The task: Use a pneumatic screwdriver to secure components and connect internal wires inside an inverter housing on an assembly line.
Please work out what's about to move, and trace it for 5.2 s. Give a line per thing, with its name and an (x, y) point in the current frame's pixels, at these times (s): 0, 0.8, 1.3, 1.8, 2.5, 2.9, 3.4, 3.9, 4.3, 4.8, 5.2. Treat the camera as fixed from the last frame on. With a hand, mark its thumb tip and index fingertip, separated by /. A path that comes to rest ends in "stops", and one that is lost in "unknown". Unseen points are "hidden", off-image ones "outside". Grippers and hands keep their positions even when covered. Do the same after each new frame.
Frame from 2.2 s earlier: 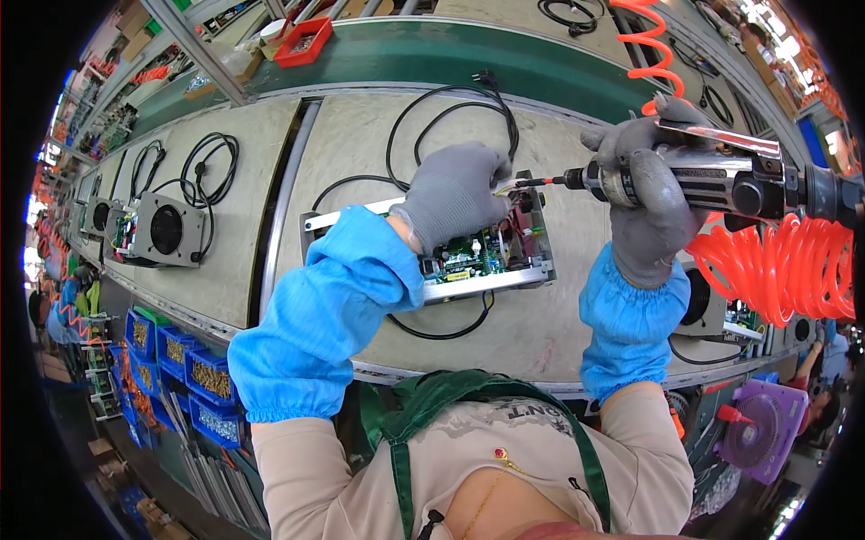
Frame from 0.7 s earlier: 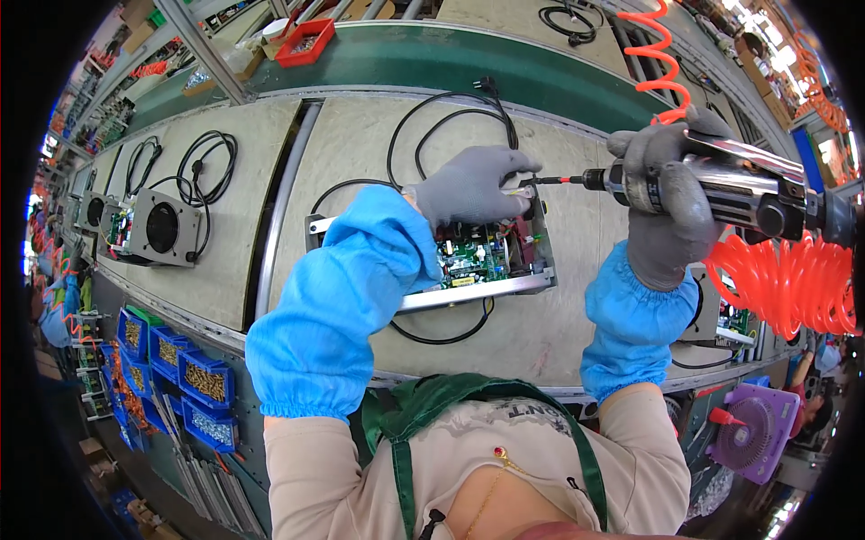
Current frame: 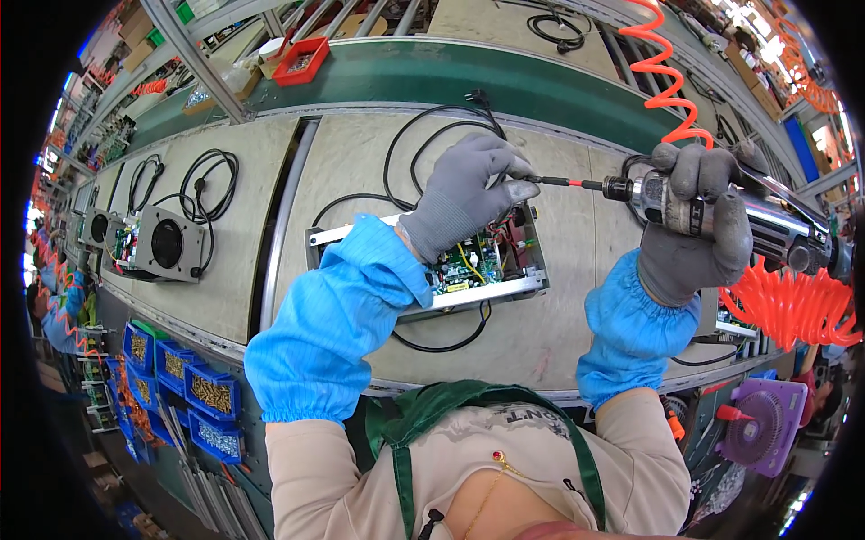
pneumatic screwdriver: (710, 216) (711, 231) (726, 240) (709, 220) (680, 206) (666, 205) (659, 206) (645, 125) (611, 83) (588, 81) (634, 89)
left hand: (530, 198)/(524, 177) (490, 216)/(492, 197) (494, 214)/(492, 204) (504, 193)/(510, 184) (508, 203)/(502, 196) (506, 205)/(499, 199) (508, 215)/(526, 185) (506, 213)/(522, 187) (505, 212)/(524, 185) (476, 240)/(492, 194) (323, 395)/(316, 383)
right hand: (727, 208)/(749, 133) (731, 231)/(754, 165) (744, 243)/(770, 183) (727, 222)/(748, 160) (682, 206)/(702, 136) (631, 198)/(660, 136) (602, 193)/(637, 120) (593, 121)/(598, 69) (563, 98)/(558, 55) (557, 88)/(541, 58) (619, 78)/(604, 79)

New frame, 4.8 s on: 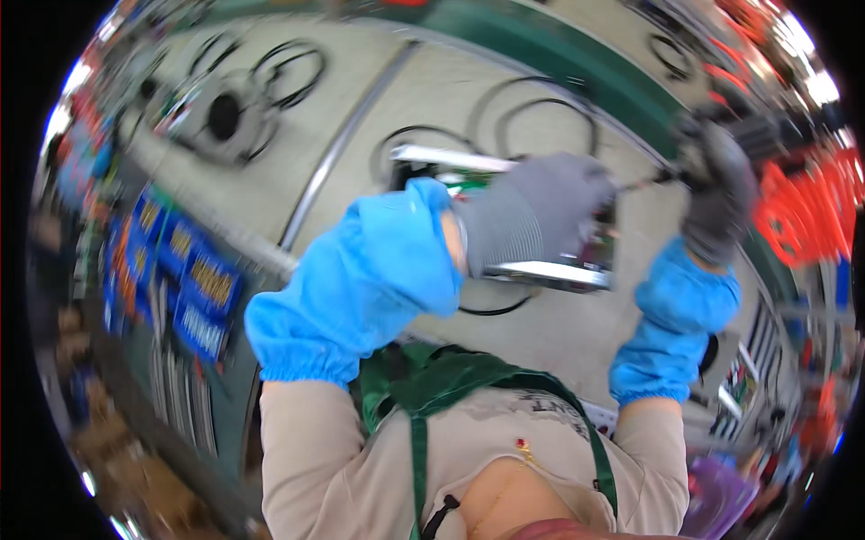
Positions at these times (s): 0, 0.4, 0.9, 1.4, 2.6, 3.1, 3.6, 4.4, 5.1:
pneumatic screwdriver: (737, 144) (754, 165) (776, 163) (758, 186) (738, 360) (737, 402) (749, 385) (749, 400) (744, 383)
small silver screw: hidden hidden hidden hidden (556, 299) (578, 305) (599, 325) (605, 330) (613, 339)
left hand: (579, 226)/(611, 192) (340, 317)/(336, 303) (263, 324)/(254, 312) (247, 312)/(243, 308) (543, 300)/(551, 285) (559, 303)/(571, 287) (512, 288)/(515, 288) (508, 290)/(510, 286) (522, 296)/(524, 291)
right hand: (714, 136)/(705, 101) (747, 150)/(734, 142) (759, 154)/(752, 152) (744, 161)/(742, 123) (766, 374)/(788, 318) (738, 460)/(786, 440) (760, 430)/(792, 390) (756, 442)/(796, 401) (734, 396)/(765, 353)

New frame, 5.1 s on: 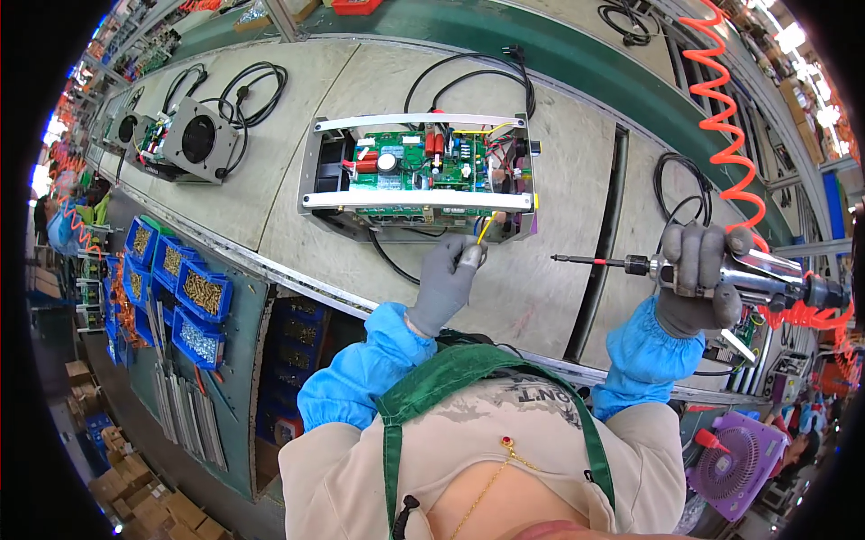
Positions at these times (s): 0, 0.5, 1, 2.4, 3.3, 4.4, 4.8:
pneumatic screwdriver: (730, 278) (619, 179) (580, 168) (744, 231) (690, 207) (670, 146) (668, 138)
black power cord with colored wire ends: (446, 270) (435, 266) (428, 265) (429, 257) stops
small silver screw: (553, 256) (547, 274) (555, 282) (537, 183) (513, 183) hidden hidden
left hand: (478, 253)/(480, 249) (494, 227)/(490, 224) (495, 230)/(493, 225) (512, 196)/(511, 189) (517, 204)/(520, 193) (523, 215)/(544, 165) (529, 202)/(547, 169)
right hand: (724, 299)/(744, 234) (588, 215)/(564, 163) (559, 216)/(540, 182) (774, 262)/(800, 173) (645, 202)/(680, 97) (610, 135)/(645, 44) (612, 128)/(636, 42)

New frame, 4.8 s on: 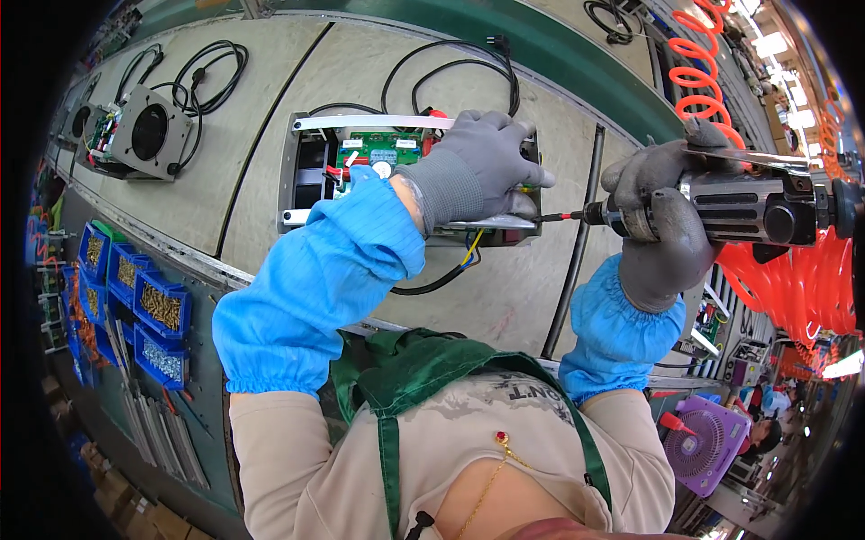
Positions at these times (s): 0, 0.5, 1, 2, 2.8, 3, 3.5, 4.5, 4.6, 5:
pneumatic screwdriver: (710, 207) (697, 186) (701, 188) (761, 333) (659, 325) (599, 306) (535, 306) (530, 302) (532, 300) (543, 304)
open inverter housing with circuit board: (406, 166) (406, 166) (414, 176) (591, 253) (656, 291) stops
open inverter housing with circuit board: (136, 135) (136, 135) (136, 135) (136, 135) (136, 135) (136, 135) (137, 134) (262, 168) (292, 174) (333, 182)
gray pallet board: (453, 290) (453, 290) (405, 270) (550, 263) (586, 298) stops
gray pallet board: (199, 151) (199, 151) (199, 151) (199, 151) (199, 151) (199, 151) (171, 143) (313, 183) (336, 184) (364, 193)
left hand: (525, 215)/(544, 181) (526, 207)/(543, 174) (284, 184)/(299, 166) (507, 249)/(494, 203) (492, 242)/(489, 244) (333, 176)/(329, 174) (164, 166)/(160, 165) (364, 238)/(351, 226) (395, 251)/(382, 235) (415, 292)/(412, 247)
right hand: (663, 189)/(693, 97) (656, 174)/(656, 86) (661, 205)/(664, 99) (766, 316)/(785, 305) (651, 335)/(664, 290) (590, 306)/(599, 280) (520, 300)/(528, 295) (526, 291)/(530, 287) (527, 289)/(530, 287) (538, 291)/(542, 289)

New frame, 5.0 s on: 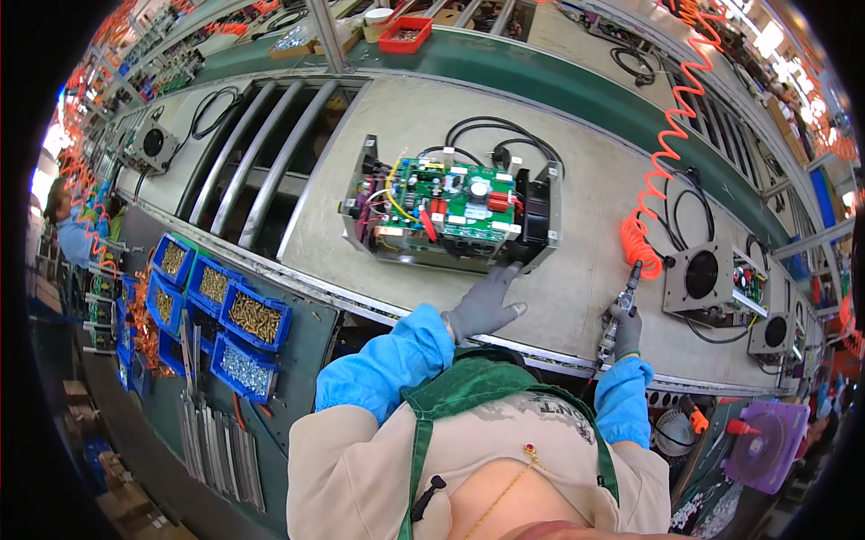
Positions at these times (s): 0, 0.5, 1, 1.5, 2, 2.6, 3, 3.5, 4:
pneumatic screwdriver: (618, 320) (590, 299) (579, 286) (547, 311) (518, 350) (505, 335) (496, 342) (489, 340) (488, 336)
gray pallet board: (473, 223) (435, 224) stops
left hand: (521, 305)/(515, 268) (406, 286)/(402, 271) (471, 317)/(474, 303) (516, 326)/(512, 310) (487, 344)/(492, 322) (268, 304)/(260, 300) (330, 309)/(324, 306) (379, 263)/(393, 261) (387, 258)/(404, 262)
right hand: (613, 308)/(615, 307) (583, 285)/(586, 286) (573, 272)/(574, 271) (576, 386)/(562, 363) (535, 381)/(506, 348) (518, 346)/(500, 337) (511, 358)/(487, 321) (508, 378)/(481, 311) (503, 375)/(482, 309)

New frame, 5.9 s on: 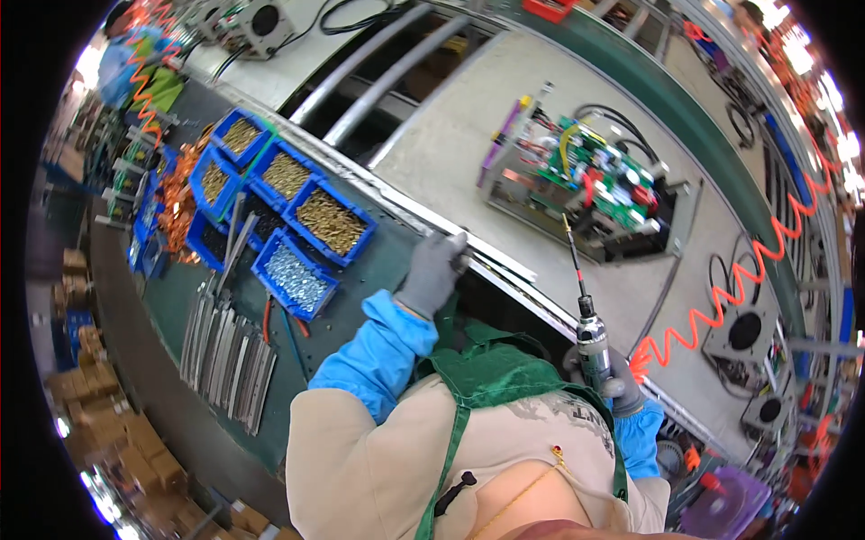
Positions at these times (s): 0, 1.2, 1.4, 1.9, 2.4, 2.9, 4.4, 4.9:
pneumatic screwdriver: (593, 351) (645, 398) (640, 398) (636, 409) (621, 407) (627, 385) (644, 378) (644, 374)
flat metal support bar: (459, 236) (643, 233) (639, 230) (632, 221) (633, 220) (632, 219) (640, 224) (640, 224)
brass screw: (565, 219) (742, 292) (734, 303) (724, 323) (679, 288) (671, 263) hidden hidden
left hand: (459, 241)/(458, 245) (652, 248)/(664, 245) (646, 242)/(663, 240) (641, 235)/(654, 226) (636, 230)/(650, 222) (635, 229)/(650, 221) (594, 244)/(608, 218) (299, 265)/(292, 258)
right hand: (613, 389)/(574, 351) (627, 437)/(631, 380) (621, 437)/(626, 384) (620, 441)/(625, 390) (599, 435)/(611, 393) (620, 403)/(633, 355) (659, 395)/(639, 368) (653, 391)/(660, 354)

